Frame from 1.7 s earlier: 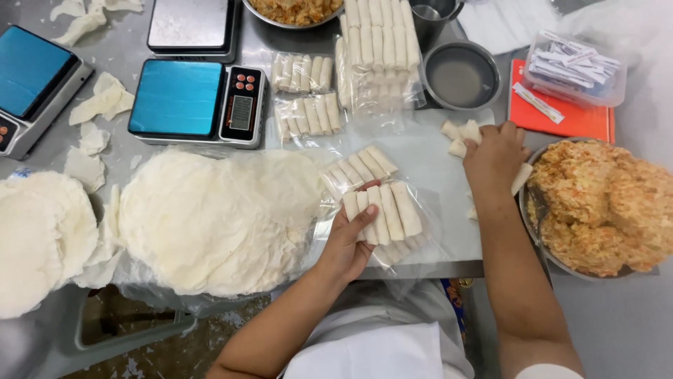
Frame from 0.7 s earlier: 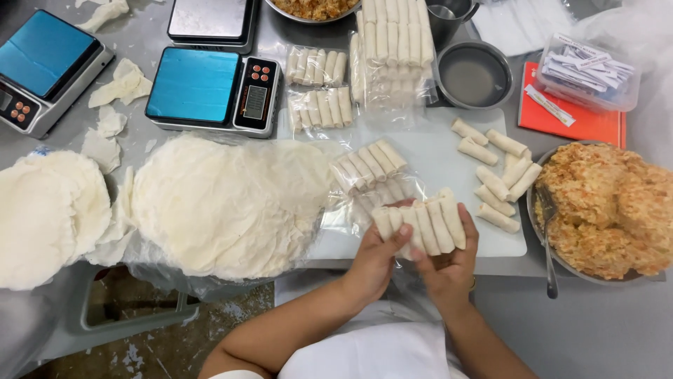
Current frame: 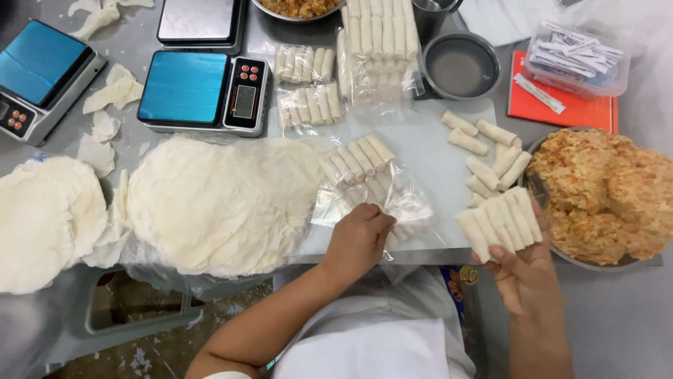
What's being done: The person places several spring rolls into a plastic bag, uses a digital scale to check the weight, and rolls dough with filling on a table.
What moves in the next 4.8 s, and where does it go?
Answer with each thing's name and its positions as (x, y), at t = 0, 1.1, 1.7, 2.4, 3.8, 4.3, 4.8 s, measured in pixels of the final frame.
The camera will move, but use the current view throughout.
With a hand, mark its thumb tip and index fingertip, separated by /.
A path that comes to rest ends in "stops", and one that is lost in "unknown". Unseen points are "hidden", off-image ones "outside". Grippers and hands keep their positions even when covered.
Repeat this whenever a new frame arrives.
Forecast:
clear plastic bag of spring rolls: (363, 172) (369, 171) (379, 181) (385, 196) (438, 186) (436, 183) (450, 174)
bunch of spring rolls: (500, 224) (425, 227) (426, 232) (425, 235) (448, 208) (443, 202) hidden
left hand: (381, 227)/(383, 232) (391, 215)/(393, 214) (410, 246)/(415, 240) (414, 258)/(418, 250) (462, 250)/(474, 245) (465, 254)/(478, 245) (369, 200)/(371, 178)
right hand: (493, 251)/(532, 202) (423, 247)/(446, 210) (423, 254)/(445, 219) (427, 266)/(445, 230) (465, 229)/(474, 208) (469, 232)/(464, 217) (480, 146)/(468, 151)

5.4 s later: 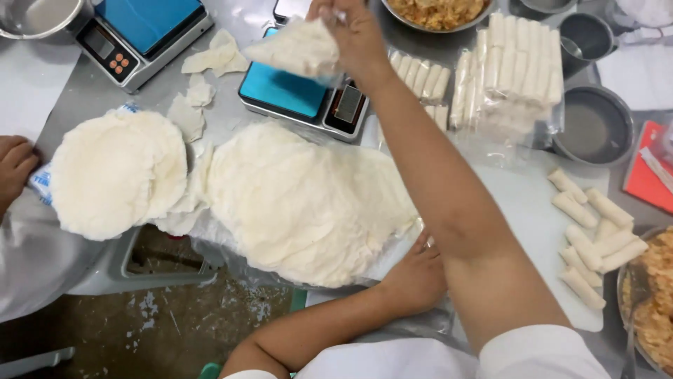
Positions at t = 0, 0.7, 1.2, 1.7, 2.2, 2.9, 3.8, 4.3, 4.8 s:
clear plastic bag of spring rolls: (298, 51) (285, 69) stops
clear plastic bag of spring rolls: (466, 256) (465, 250) (512, 269) (634, 301) (436, 88) (421, 77) (420, 91) stops
clear plastic bag of spring rolls: (421, 78) (421, 78) (421, 78) (427, 89) (434, 133) (437, 126) (476, 167) (649, 283) (649, 283)
clear plastic bag of spring rolls: (433, 116) (433, 116) (433, 116) (433, 116) (434, 175) (429, 179) stops
bunch of spring rolls: hidden hidden hidden hidden hidden hidden hidden (547, 191) (527, 206)
left hand: (444, 277)/(455, 273) (402, 233)/(428, 211) (416, 114)/(420, 107) (431, 106)/(421, 69) (431, 157)/(422, 125) (423, 138)/(403, 123) (405, 164)/(379, 142) (476, 263)/(463, 206) (483, 219)/(486, 190)
right hand: (327, 8)/(319, 7) (469, 240)/(494, 231) (536, 267)/(539, 255) (660, 323)/outside (447, 92)/(464, 76) (431, 92)/(450, 65) (479, 172)/(484, 152) (541, 202)/(557, 187) (540, 207)/(521, 198)

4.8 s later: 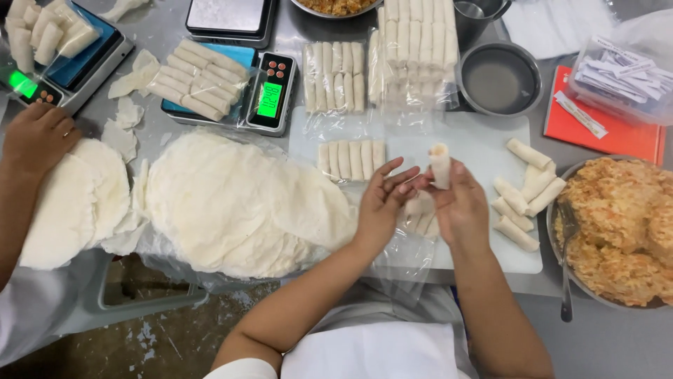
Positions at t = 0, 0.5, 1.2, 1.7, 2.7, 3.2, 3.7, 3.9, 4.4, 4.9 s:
bunch of spring rolls: (440, 166) (472, 177) (413, 212) (407, 217) (403, 207) (407, 213) (396, 211) (393, 210) (399, 212) (428, 227)
spring roll: (537, 185) (537, 185) (537, 185) (537, 185) (537, 185) (537, 185) (508, 164) (516, 157) stops
spring roll: (546, 197) (546, 197) (546, 197) (546, 197) (546, 197) (546, 197) (550, 173) (550, 180) stops
spring roll: (513, 215) (513, 215) (513, 215) (513, 215) (513, 215) (513, 215) (498, 205) (513, 210) stops
left hand: (405, 186)/(403, 159) (429, 229)/(433, 208) (414, 210)/(420, 183) (414, 212)/(420, 196) (420, 206)/(414, 186) (419, 215)/(415, 190) (401, 207)/(398, 186) (397, 205)/(395, 183) (405, 209)/(401, 185) (420, 225)/(418, 194)
right hand: (450, 165)/(435, 160) (477, 181)/(480, 171) (419, 222)/(433, 203) (498, 204)/(525, 192) (461, 184)/(468, 173) (438, 223)/(446, 200) (491, 186)/(513, 155) (516, 191)/(513, 179) (457, 197)/(472, 176) (450, 230)/(472, 213)

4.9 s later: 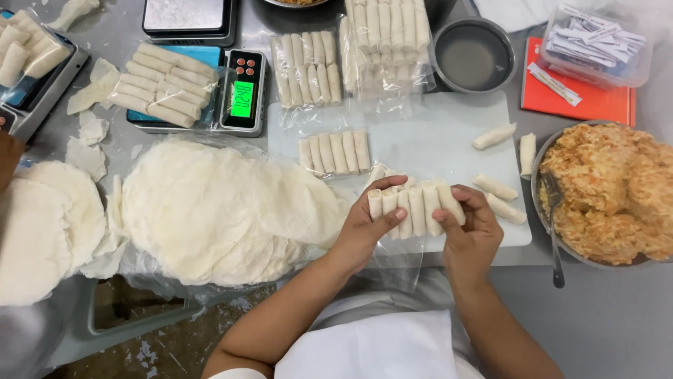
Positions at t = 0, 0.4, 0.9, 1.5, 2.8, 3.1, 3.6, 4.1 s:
clear plastic bag of spring rolls: (394, 189) (394, 189) (402, 196) (411, 174) (428, 200) (427, 210) (427, 215) (420, 217)
bunch of spring rolls: (414, 211) (420, 223) (538, 210) (536, 227) (473, 277) (476, 277) (459, 265) (436, 240)
left hand: (405, 209)/(401, 179) (406, 218)/(409, 194) (382, 233)/(392, 235) (411, 253)/(421, 253) (460, 287)/(456, 291) (460, 294)/(458, 295) (465, 306)/(470, 308) (458, 297)/(460, 292)
right hand: (436, 211)/(455, 192) (407, 249)/(468, 208) (535, 235)/(549, 193) (530, 252)/(569, 214) (458, 306)/(501, 269) (454, 305)/(491, 270) (461, 293)/(481, 258) (461, 264)/(478, 255)

